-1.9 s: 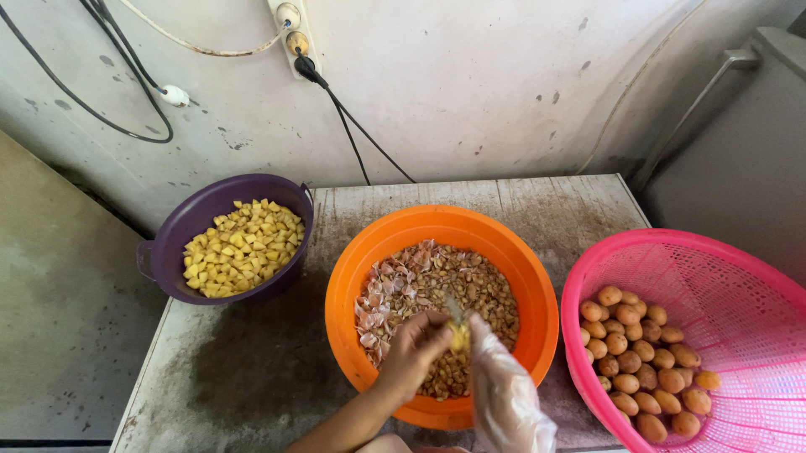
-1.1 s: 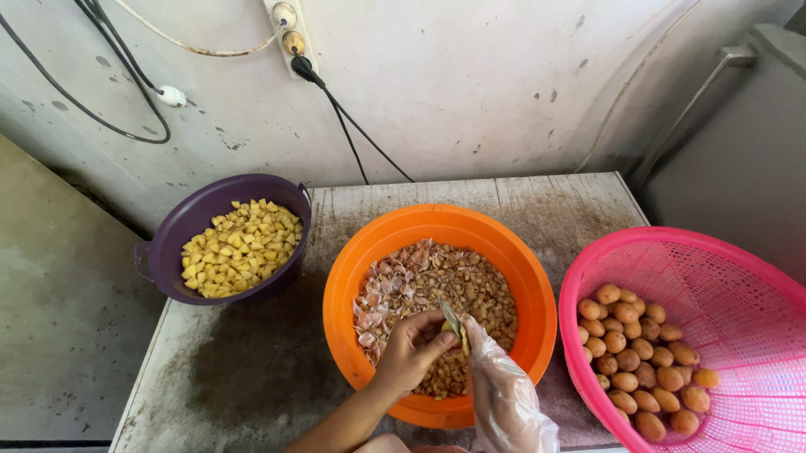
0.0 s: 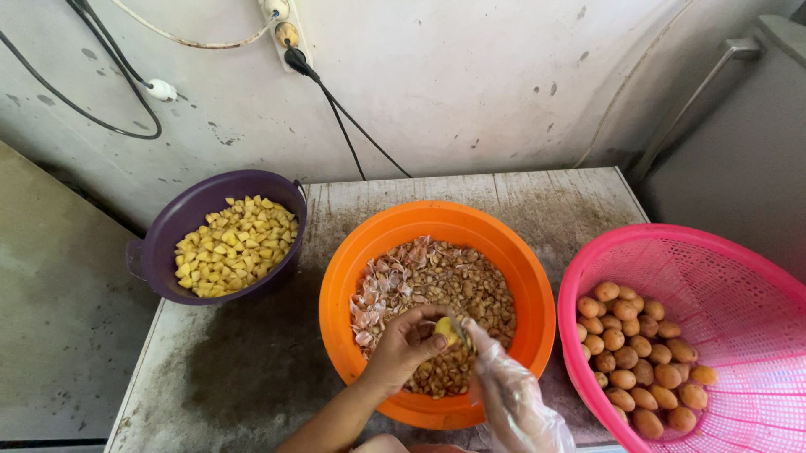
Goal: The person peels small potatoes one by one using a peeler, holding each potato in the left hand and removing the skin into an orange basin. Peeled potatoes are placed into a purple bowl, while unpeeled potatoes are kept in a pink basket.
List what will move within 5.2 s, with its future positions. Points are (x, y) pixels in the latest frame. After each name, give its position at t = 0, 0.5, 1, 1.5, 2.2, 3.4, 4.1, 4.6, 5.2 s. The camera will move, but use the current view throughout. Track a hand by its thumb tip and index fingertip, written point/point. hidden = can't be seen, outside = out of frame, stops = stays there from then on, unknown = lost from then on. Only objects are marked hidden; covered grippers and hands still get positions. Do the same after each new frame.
small knife: (463, 336) (446, 343) (469, 335) (456, 336) (452, 332) (456, 332) (459, 327) (453, 330) (473, 319)
small peeled yellow potato: (447, 330) (438, 327) (459, 347) (447, 332) (444, 319) (446, 317) (449, 319) (448, 317) (458, 331)
left hand: (444, 343)/(450, 320) (437, 340)/(439, 318) (456, 361)/(459, 335) (452, 348)/(449, 330) (440, 325)/(442, 312) (441, 326)/(443, 315) (444, 329)/(450, 306) (445, 324)/(451, 305) (458, 342)/(462, 320)
right hand: (480, 374)/(480, 340) (473, 390)/(474, 359) (482, 366)/(475, 331) (479, 372)/(485, 355) (479, 376)/(476, 337) (478, 367)/(470, 328) (484, 368)/(479, 331) (474, 374)/(479, 351) (487, 364)/(486, 328)

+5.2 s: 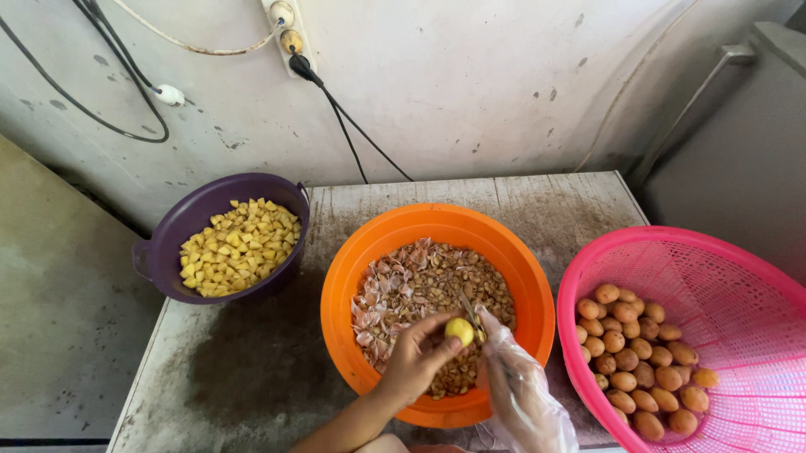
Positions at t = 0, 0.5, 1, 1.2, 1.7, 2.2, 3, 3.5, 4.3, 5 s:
small knife: (474, 320) (457, 328) (474, 328) (453, 337) (451, 331) (464, 331) (466, 333) (474, 320) (452, 330) (461, 333)
small peeled yellow potato: (458, 332) (451, 321) (454, 327) (446, 324) (443, 324) (452, 327) stops
left hand: (459, 343)/(463, 321) (448, 330)/(452, 310) (454, 341)/(458, 315) (446, 338)/(446, 312) (446, 337)/(440, 321) (451, 341)/(454, 318) (449, 340)/(455, 316) (447, 336)/(456, 313) (444, 326)/(443, 318) (452, 334)/(449, 322)
right hand: (487, 364)/(486, 329) (482, 369)/(479, 333) (486, 367)/(479, 328) (477, 379)/(477, 342) (477, 375)/(480, 353) (483, 369)/(477, 333) (483, 368)/(472, 334) (490, 365)/(487, 336) (477, 371)/(476, 343) (483, 368)/(477, 333)

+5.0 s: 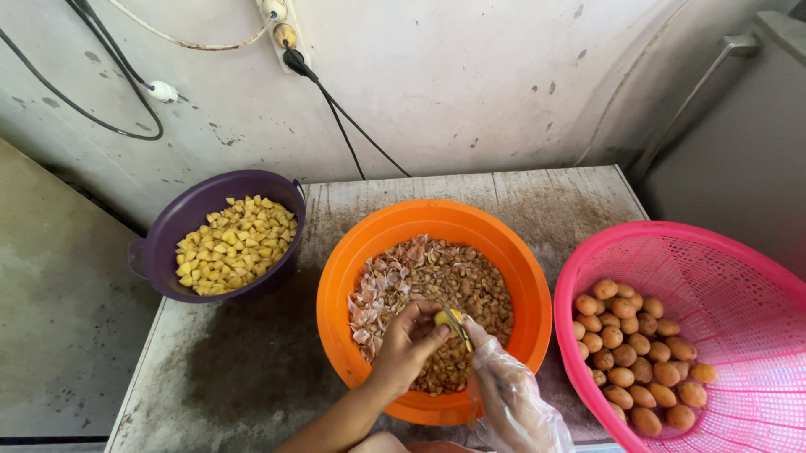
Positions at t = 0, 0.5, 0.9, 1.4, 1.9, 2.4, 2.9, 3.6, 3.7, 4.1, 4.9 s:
small knife: (458, 328) (455, 325) (455, 329) (453, 332) (469, 330) (443, 349) (448, 337) (479, 404) (492, 424) (566, 452) outside
small peeled yellow potato: (448, 322) (444, 317) (445, 324) (446, 322) (461, 341) (456, 333) (442, 342) (430, 324) (432, 321) (445, 319) (654, 389)
left hand: (449, 330)/(446, 318) (444, 325)/(441, 313) (448, 334)/(444, 322) (437, 330)/(439, 314) (446, 349)/(450, 331) (440, 356)/(442, 334) (430, 387)/(426, 350) (412, 337)/(426, 333) (421, 342)/(430, 332) (445, 329)/(456, 338) (661, 424)/(663, 416)
right hand: (480, 363)/(474, 329) (481, 370)/(481, 341) (476, 367)/(471, 335) (473, 372)/(465, 332) (474, 359)/(465, 325) (456, 388)/(446, 346) (475, 388)/(460, 355) (483, 440)/(487, 408) outside/(498, 420) outside outside

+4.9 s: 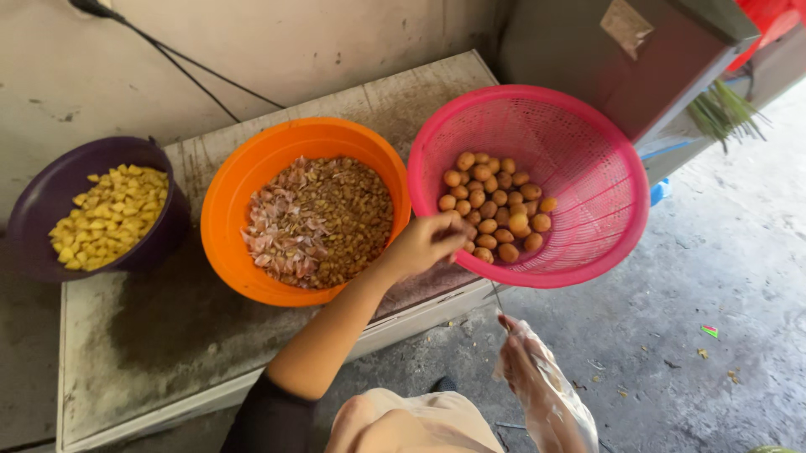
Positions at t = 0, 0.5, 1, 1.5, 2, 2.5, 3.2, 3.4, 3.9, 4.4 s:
small knife: (501, 308) (465, 315) (435, 324) (438, 313) (454, 318) (504, 298) (614, 270) (626, 292) (673, 285) (449, 226)
small unpeeled brown potato: hidden hidden hidden hidden hidden hidden hidden hidden (554, 192) (426, 207)
left hand: (464, 242)/(467, 236) (363, 326)/(354, 299) (411, 300)/(404, 270) (389, 311)/(395, 294) (393, 313)/(397, 305) (347, 236)/(341, 223) (529, 185)/(535, 179) (534, 220)/(543, 212) (554, 199)/(555, 188) (421, 213)/(422, 195)
right hand: (510, 330)/(502, 319) (476, 337)/(469, 328) (443, 346)/(442, 335) (455, 331)/(447, 324) (488, 329)/(468, 325) (538, 318)/(509, 301) (627, 297)/(605, 281) (635, 304)/(610, 303) (690, 292)/(648, 282) (465, 244)/(450, 218)

